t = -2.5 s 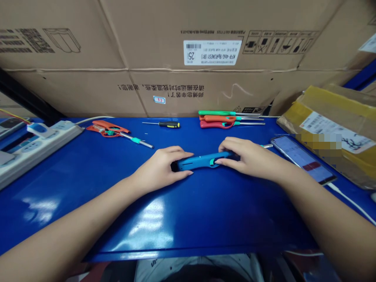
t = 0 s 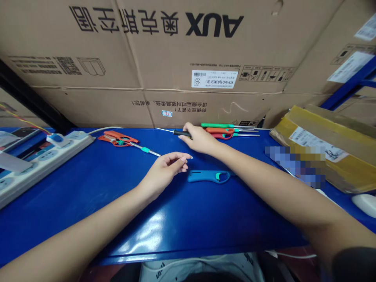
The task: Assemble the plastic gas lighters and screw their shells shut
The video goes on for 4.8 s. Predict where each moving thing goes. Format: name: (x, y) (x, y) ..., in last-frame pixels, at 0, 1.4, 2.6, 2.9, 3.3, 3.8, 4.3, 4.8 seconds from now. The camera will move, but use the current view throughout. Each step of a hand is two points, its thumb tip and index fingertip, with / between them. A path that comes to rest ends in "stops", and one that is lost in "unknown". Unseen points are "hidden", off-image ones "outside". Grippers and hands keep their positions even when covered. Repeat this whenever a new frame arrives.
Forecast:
black and yellow screwdriver: (178, 132) (215, 167) (211, 155) (210, 158) (211, 157) (211, 158) (214, 155) (237, 140)
tiny silver screw: hidden (187, 159) (182, 155) (181, 155) (182, 155) (182, 155) (181, 149) (198, 152)
left hand: (190, 158)/(191, 157) (180, 160)/(182, 152) (175, 157)/(175, 150) (175, 157)/(175, 150) (176, 157)/(175, 149) (177, 157)/(176, 147) (177, 155)/(176, 146) (196, 182)/(196, 157)
right hand: (180, 137)/(182, 133) (216, 173)/(214, 166) (214, 158)/(212, 153) (213, 163)/(210, 157) (213, 161)/(210, 155) (213, 162)/(210, 156) (216, 157)/(213, 151) (243, 133)/(241, 134)

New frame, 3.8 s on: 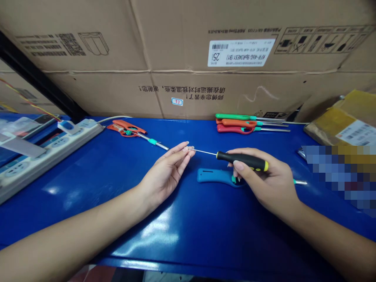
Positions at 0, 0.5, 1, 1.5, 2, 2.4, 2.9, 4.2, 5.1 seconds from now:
blue plastic gas lighter: (234, 178) (234, 178) (234, 178) (248, 190) (253, 195) stops
black and yellow screwdriver: (231, 157) (237, 154) (276, 134) (264, 161) (263, 171) (257, 175) (256, 175) (253, 176) (251, 176)
tiny silver screw: (192, 150) (191, 143) (214, 149) (216, 186) (219, 195) stops
left hand: (186, 152)/(186, 140) (186, 150)/(186, 139) (208, 184)/(210, 154) (221, 204)/(225, 180) (226, 210)/(229, 184) (228, 211)/(229, 187) stops
right hand: (233, 162)/(228, 154) (238, 157)/(233, 148) (286, 124)/(280, 127) (274, 159)/(262, 155) (273, 173)/(261, 170) (254, 181)/(254, 174) (253, 180)/(252, 174) (249, 181)/(249, 174) (249, 179)/(247, 172)

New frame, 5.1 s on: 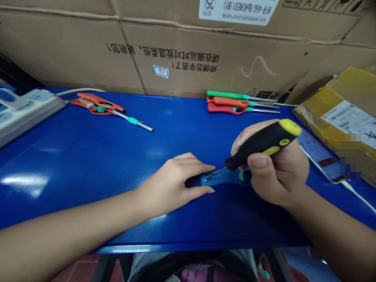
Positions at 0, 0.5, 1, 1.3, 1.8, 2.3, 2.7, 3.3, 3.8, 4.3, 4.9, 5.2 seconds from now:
blue plastic gas lighter: (241, 176) (240, 177) (234, 180) (244, 177) (247, 175) (245, 179) (245, 179) (244, 177) (218, 178) (244, 176) (237, 179) (239, 178)
black and yellow screwdriver: (244, 154) (235, 150) (221, 148) (235, 147) (249, 151) (258, 157) (256, 156) (252, 147) (249, 154) (241, 156) (245, 161) (244, 157)
left hand: (213, 192)/(217, 170) (216, 192)/(218, 171) (214, 193)/(219, 173) (215, 194)/(220, 171) (216, 192)/(220, 173) (217, 191)/(220, 173) (217, 191)/(221, 174) (216, 191)/(221, 172) (216, 192)/(220, 175) (215, 191)/(217, 176) (216, 190)/(218, 175) (215, 190)/(217, 180)
right hand: (241, 158)/(239, 150) (231, 150)/(227, 146) (226, 154)/(198, 117) (236, 142)/(221, 120) (258, 151)/(239, 117) (243, 170)/(238, 137) (241, 168)/(231, 130) (242, 153)/(238, 103) (238, 169)/(232, 120) (256, 151)/(229, 116) (256, 164)/(232, 137) (251, 158)/(248, 136)

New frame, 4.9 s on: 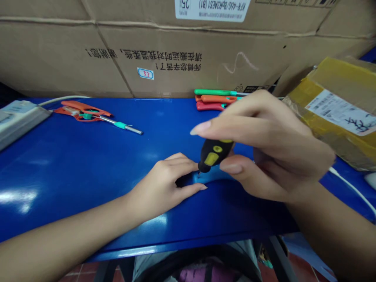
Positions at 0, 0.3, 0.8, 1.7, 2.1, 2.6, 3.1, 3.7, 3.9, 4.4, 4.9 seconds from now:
blue plastic gas lighter: (224, 174) (226, 174) (216, 177) (203, 178) (200, 177) (203, 179) (221, 173) (231, 168) (212, 177) (230, 170) (231, 168)
black and yellow screwdriver: hidden hidden hidden (218, 161) (219, 158) (214, 160) (210, 151) (211, 162) stops
right hand: (220, 159)/(198, 134) (219, 153)/(211, 132) unknown

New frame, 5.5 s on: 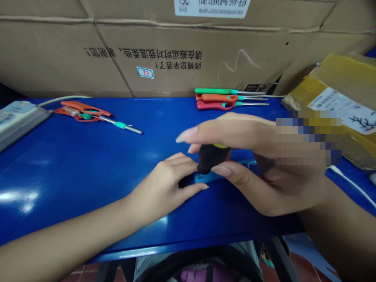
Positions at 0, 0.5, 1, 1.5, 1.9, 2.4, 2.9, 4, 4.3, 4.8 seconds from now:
blue plastic gas lighter: (213, 176) (231, 163) (229, 166) (232, 161) (227, 167) (223, 170) (210, 162) (194, 152) (193, 153) (194, 150)
black and yellow screwdriver: (208, 157) (206, 153) (199, 156) (210, 146) (210, 101) (165, 117) (157, 117) stops
left hand: (206, 184)/(208, 175) (206, 183)/(206, 177) (203, 181)/(207, 172) (205, 182)/(204, 175) (202, 183)/(206, 168) (200, 183)/(201, 166) (188, 171)/(190, 156) (186, 164)/(192, 151) (187, 166)/(192, 156) (185, 162)/(192, 140)
right hand: (216, 164)/(187, 140) (214, 162)/(188, 129) (205, 169)/(177, 132) (211, 161)/(200, 123) (220, 102)/(247, 91) (160, 118)/(162, 111) (183, 118)/(178, 113) (218, 146)/(217, 146) (217, 145)/(218, 147) (219, 145)/(213, 145)

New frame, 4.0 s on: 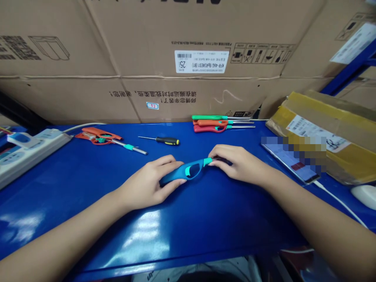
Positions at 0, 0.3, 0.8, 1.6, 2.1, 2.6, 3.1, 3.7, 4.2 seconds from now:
blue plastic gas lighter: (190, 170) (189, 171) (189, 168) (190, 173) (189, 171) (189, 173) (190, 174) (219, 120) hidden
left hand: (184, 180)/(189, 169) (184, 182)/(189, 173) (183, 178)/(188, 160) (186, 186)/(193, 169) (184, 182)/(191, 166) (184, 186)/(191, 170) (187, 185)/(193, 171) (162, 153)/(165, 148) (159, 159)/(165, 156)
right hand: (209, 164)/(209, 165) (209, 164)/(210, 165) (210, 163)/(206, 164) (210, 168)/(204, 166) (209, 168)/(203, 168) (209, 169)/(208, 170) (208, 170)/(210, 173) (236, 121)/(232, 120) unknown

